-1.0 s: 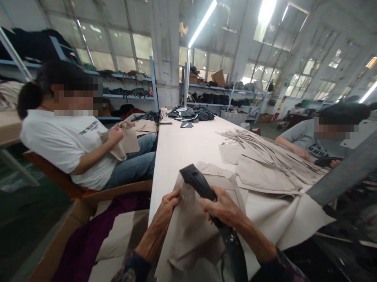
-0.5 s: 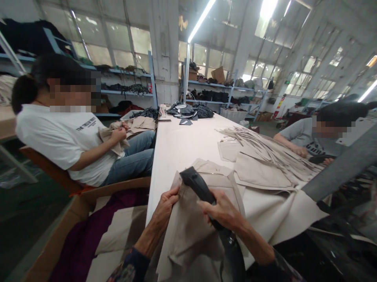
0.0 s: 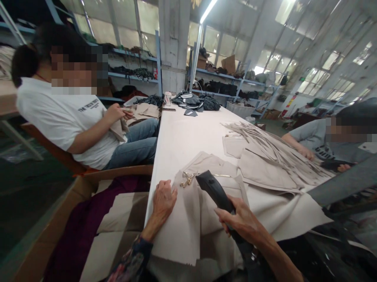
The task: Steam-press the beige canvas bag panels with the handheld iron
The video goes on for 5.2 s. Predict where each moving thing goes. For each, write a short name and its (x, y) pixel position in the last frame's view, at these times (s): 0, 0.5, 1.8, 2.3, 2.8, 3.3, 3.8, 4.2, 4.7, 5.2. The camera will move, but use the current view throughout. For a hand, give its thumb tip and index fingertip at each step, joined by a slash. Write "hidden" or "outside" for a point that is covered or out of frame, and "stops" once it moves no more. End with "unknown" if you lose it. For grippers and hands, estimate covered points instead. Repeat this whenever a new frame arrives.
black handheld iron with hose: (222, 199) (205, 212) (207, 198) (249, 225) (234, 191) (240, 201) (233, 190) (200, 197) (192, 193) (193, 195)
beige canvas bag panel with zipper: (197, 219) (195, 225) (192, 232) (190, 210) (194, 214) (194, 215) (193, 211) (189, 218) (184, 219) (184, 220)
left hand: (177, 188)/(177, 185) (181, 200)/(189, 190) (175, 201)/(183, 185) (182, 194)/(186, 187) (198, 200)/(204, 190) (198, 200)/(204, 190) (177, 184)/(180, 177) (176, 185)/(179, 174) (174, 186)/(180, 176) (172, 185)/(180, 174)
right hand: (216, 209)/(220, 214) (200, 224)/(201, 222) (199, 207)/(203, 208) (246, 243)/(253, 255) (227, 193)/(231, 200) (235, 206)/(238, 216) (228, 195)/(232, 202) (194, 204)/(195, 208) (185, 197)/(187, 202) (186, 201)/(190, 208)

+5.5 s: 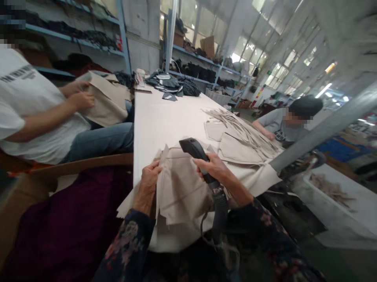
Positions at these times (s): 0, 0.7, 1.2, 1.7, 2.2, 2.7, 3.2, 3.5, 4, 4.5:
black handheld iron with hose: (199, 157) (258, 203) (263, 207) (245, 194) (220, 172) (250, 170) (200, 186) (188, 191) (191, 171) (187, 184)
beige canvas bag panel with zipper: (180, 190) (183, 194) (181, 193) (176, 202) (171, 208) (158, 197) (144, 210) (145, 209) (149, 205) (151, 205)
left hand: (165, 168)/(167, 161) (222, 178)/(220, 168) (210, 174)/(212, 169) (189, 165)/(188, 153) (185, 183)/(190, 170) (155, 157)/(160, 141) (121, 185)/(127, 178) (125, 186)/(129, 184) (150, 183)/(127, 170) (131, 188)/(132, 177)
right hand: (194, 161)/(198, 168) (256, 215)/(259, 222) (261, 217)/(262, 224) (246, 211)/(244, 214) (218, 185)/(218, 187) (246, 181)/(247, 189) (200, 203)/(203, 206) (186, 212)/(189, 211) (184, 180)/(188, 186) (184, 199)/(189, 204)

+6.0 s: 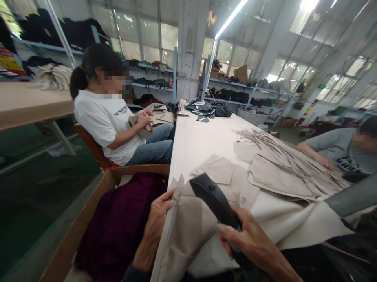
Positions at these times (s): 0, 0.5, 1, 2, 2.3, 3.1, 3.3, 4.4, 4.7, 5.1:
black handheld iron with hose: (219, 204) (231, 198) (251, 212) (245, 195) (270, 204) (260, 203) (245, 190) (242, 189) (261, 199) (270, 219)
beige canvas bag panel with zipper: (186, 229) (186, 221) (192, 213) (191, 216) (175, 157) (188, 186) (184, 185) (188, 183) (193, 214) (190, 238)
left hand: (179, 201)/(180, 188) (174, 196)/(173, 184) (177, 191)/(172, 180) (173, 190)/(173, 181) (163, 123)/(163, 115) (210, 214)/(222, 218) (200, 187)/(205, 184) (195, 163)/(193, 154) (202, 195)/(210, 192) (209, 248)/(219, 243)
right hand: (216, 224)/(219, 227) (225, 210)/(228, 215) (250, 226)/(251, 232) (241, 201)/(242, 208) (263, 210)/(266, 222) (257, 214)/(260, 225) (241, 196)/(245, 206) (236, 196)/(241, 205) (257, 212)/(262, 222) (269, 240)/(277, 253)

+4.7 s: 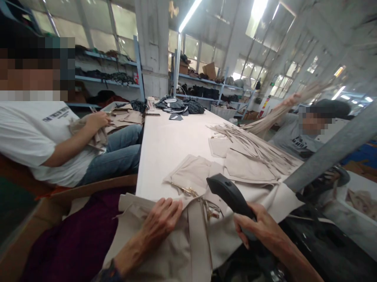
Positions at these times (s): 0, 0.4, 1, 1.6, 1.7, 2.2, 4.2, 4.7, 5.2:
black handheld iron with hose: (234, 200) (244, 220) (252, 221) (237, 224) (228, 226) (201, 212) (240, 212) (248, 215) (221, 221)
beige canvas bag panel with zipper: (165, 235) (163, 266) (122, 160) (159, 199) (158, 201) (154, 199) hidden (112, 211) (112, 211)
beige canvas bag panel with zipper: (194, 176) (194, 176) (194, 176) (194, 176) (194, 176) (194, 176) (194, 176) (210, 180) hidden
left hand: (175, 208)/(184, 201) (187, 270)/(197, 259) (122, 131)/(128, 125) (178, 228)/(179, 231) (174, 225)/(178, 226) (170, 221)/(175, 223) unknown
right hand: (232, 216)/(238, 224) (245, 244)/(253, 256) (252, 244)/(260, 259) (238, 247)/(244, 258) (227, 246)/(232, 254) (198, 223)/(203, 226) (238, 224)/(239, 229) (248, 234)/(249, 240) (222, 243)/(224, 246)

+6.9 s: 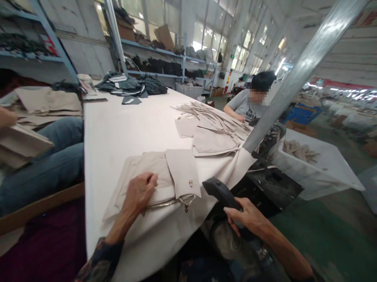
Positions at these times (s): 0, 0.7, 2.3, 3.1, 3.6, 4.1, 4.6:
black handheld iron with hose: (226, 197) (213, 192) hidden (193, 189) (174, 167) (178, 172) (221, 170)
beige canvas bag panel with zipper: hidden (160, 174) hidden (152, 226) (152, 231) (159, 239) (161, 232)
right hand: (224, 208)/(229, 215) (215, 203)/(218, 208) unknown

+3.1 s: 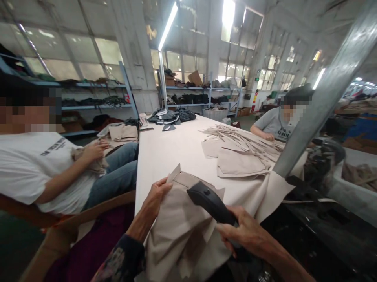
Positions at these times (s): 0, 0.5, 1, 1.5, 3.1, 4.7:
black handheld iron with hose: (214, 206) (199, 183) (202, 188) (241, 190) (225, 201) (197, 212)
beige canvas bag panel with zipper: (183, 223) (182, 230) (185, 237) (180, 230) hidden (177, 254)
left hand: (176, 185)/(179, 177) (177, 195)/(182, 189) (179, 198)/(184, 190) (168, 187)/(169, 181) unknown
right hand: (216, 226)/(219, 231) (194, 192)/(198, 196) (199, 200)/(204, 206) (238, 201)/(244, 209) (225, 211)/(230, 220) (193, 220)/(199, 226)

